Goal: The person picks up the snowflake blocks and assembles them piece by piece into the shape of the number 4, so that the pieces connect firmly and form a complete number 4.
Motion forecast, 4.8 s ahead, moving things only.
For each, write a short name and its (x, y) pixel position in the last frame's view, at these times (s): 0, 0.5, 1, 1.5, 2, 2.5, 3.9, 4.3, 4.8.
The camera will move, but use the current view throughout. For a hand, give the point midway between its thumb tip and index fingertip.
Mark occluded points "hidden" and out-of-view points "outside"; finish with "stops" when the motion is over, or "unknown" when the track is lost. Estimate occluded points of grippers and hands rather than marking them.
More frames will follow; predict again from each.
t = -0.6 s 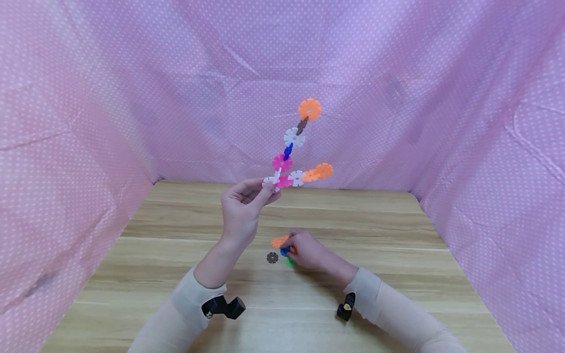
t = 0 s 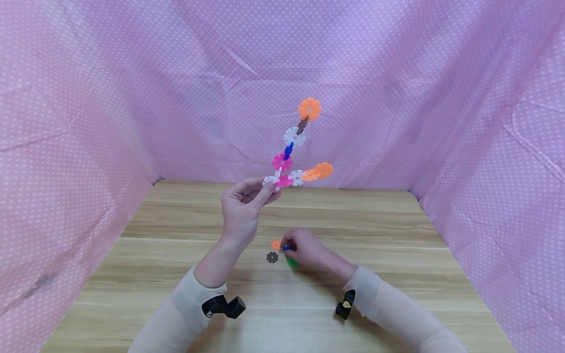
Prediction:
blue snowflake block: (288, 248) (305, 218) (322, 193) (336, 177) (343, 169) (342, 171) (341, 173) (339, 172) (337, 179)
right hand: (280, 252) (300, 221) (318, 194) (334, 177) (342, 170) (345, 172) (342, 178) (339, 179) (336, 183)

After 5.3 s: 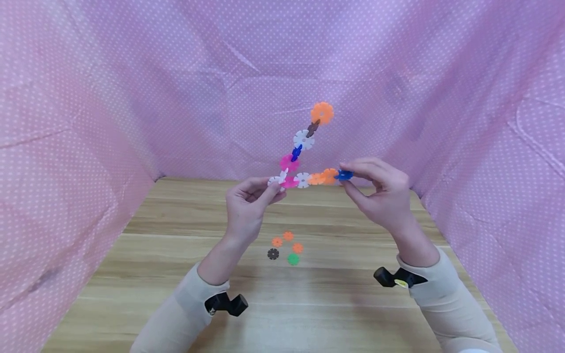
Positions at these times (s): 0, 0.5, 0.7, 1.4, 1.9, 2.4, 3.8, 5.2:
blue snowflake block: (343, 176) (338, 169) stops
orange snowflake block: (298, 248) (298, 248) (298, 248) (298, 248) (298, 248) (299, 250) (334, 204) (349, 165)
right hand: (342, 174) (330, 186) (319, 197) (296, 236) (293, 246) (293, 255) (332, 205) (349, 162)

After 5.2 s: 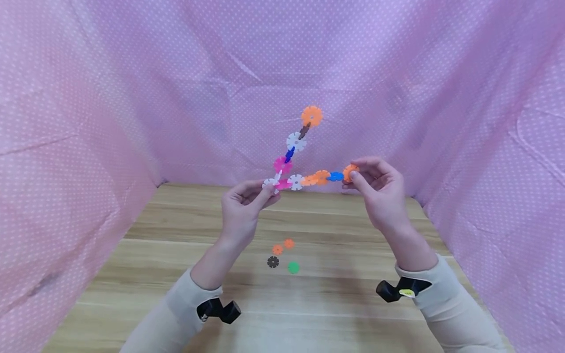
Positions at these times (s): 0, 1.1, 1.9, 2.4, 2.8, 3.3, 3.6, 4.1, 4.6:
multicolored snowflake block assembly: (282, 166) (282, 173) (286, 178) (293, 188) (287, 195) (277, 195) (273, 191) (273, 200) (280, 217)
blue snowflake block: (335, 176) (334, 180) (337, 183) (337, 187) (332, 193) (328, 195) (327, 195) (325, 189) (314, 186)
orange snowflake block: (350, 173) (348, 175) (350, 178) (349, 180) (345, 185) (339, 190) (339, 190) (336, 181) (318, 174)
left hand: (268, 187) (269, 195) (273, 199) (279, 204) (300, 208) (292, 204) (289, 201) (289, 206) (296, 209)
right hand: (350, 170) (349, 172) (350, 177) (346, 180) (343, 185) (338, 189) (335, 189) (326, 188) (314, 188)

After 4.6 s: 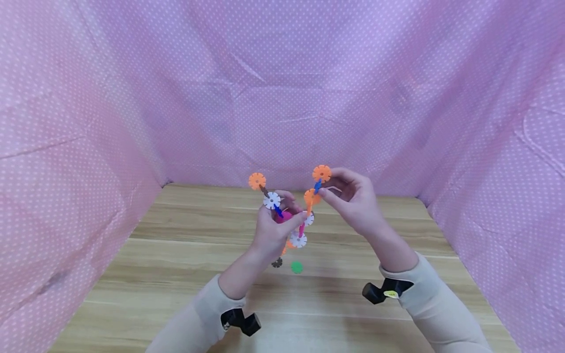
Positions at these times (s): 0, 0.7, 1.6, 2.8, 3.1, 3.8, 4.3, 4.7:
multicolored snowflake block assembly: (284, 217) (270, 211) (266, 209) (269, 215) stops
blue snowflake block: (318, 185) (284, 178) (284, 175) (288, 179) (289, 179) (291, 179) (295, 181) (295, 183)
orange snowflake block: (322, 174) (284, 165) (284, 161) (290, 165) (290, 165) (294, 166) (297, 167) (297, 170)
green snowflake block: (297, 268) (297, 268) (296, 266) (310, 198) (307, 191) (300, 192) stops
left hand: (300, 209) (278, 192) (276, 188) (280, 191) (282, 190) (285, 191) (287, 193) (287, 195)
right hand: (318, 188) (300, 226) (288, 272) (312, 200) (312, 194) (306, 195) (303, 197) (302, 201)

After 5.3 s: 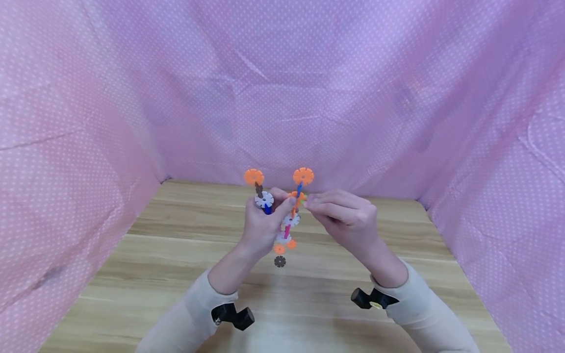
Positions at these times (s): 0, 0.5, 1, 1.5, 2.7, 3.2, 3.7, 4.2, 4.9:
blue snowflake block: (299, 189) (294, 181) (286, 177) (288, 180) (284, 181) (289, 180) (291, 181) (294, 183) (300, 187)
orange snowflake block: (303, 176) (295, 168) (289, 164) (290, 165) (286, 167) (291, 167) (292, 168) (296, 169) (304, 175)
green snowflake block: (305, 202) (306, 194) (299, 190) (300, 191) (296, 194) (301, 193) (303, 194) (306, 196) (309, 200)
orange snowflake block: (291, 244) (291, 244) (291, 244) (291, 244) (296, 241) (309, 208) (324, 191) (324, 195) (327, 197)
left hand: (293, 201) (289, 194) (282, 190) (282, 192) (280, 192) (285, 191) (285, 193) (288, 196) (292, 200)
right hand: (305, 208) (308, 194) (298, 215) (288, 238) (289, 244) (301, 210) (317, 190) (318, 196) (320, 202)

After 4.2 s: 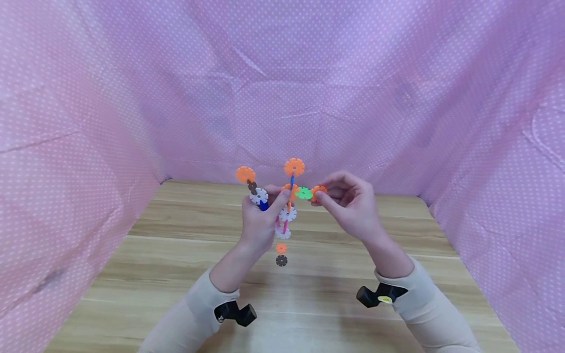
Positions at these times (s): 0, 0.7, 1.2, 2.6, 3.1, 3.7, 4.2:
blue snowflake block: (292, 180) (298, 185) (319, 183) (310, 179) stops
orange snowflake block: (294, 167) (302, 172) (330, 174) (318, 168) (317, 167) (323, 163) (319, 166)
green snowflake block: (305, 193) (308, 198) (316, 198) (314, 196) stops
left hand: (286, 193) (291, 198) (290, 192) (281, 184) (279, 181) stops
right hand: (317, 193) (318, 200) (320, 205) (319, 201) (322, 199) (326, 195) (310, 196)

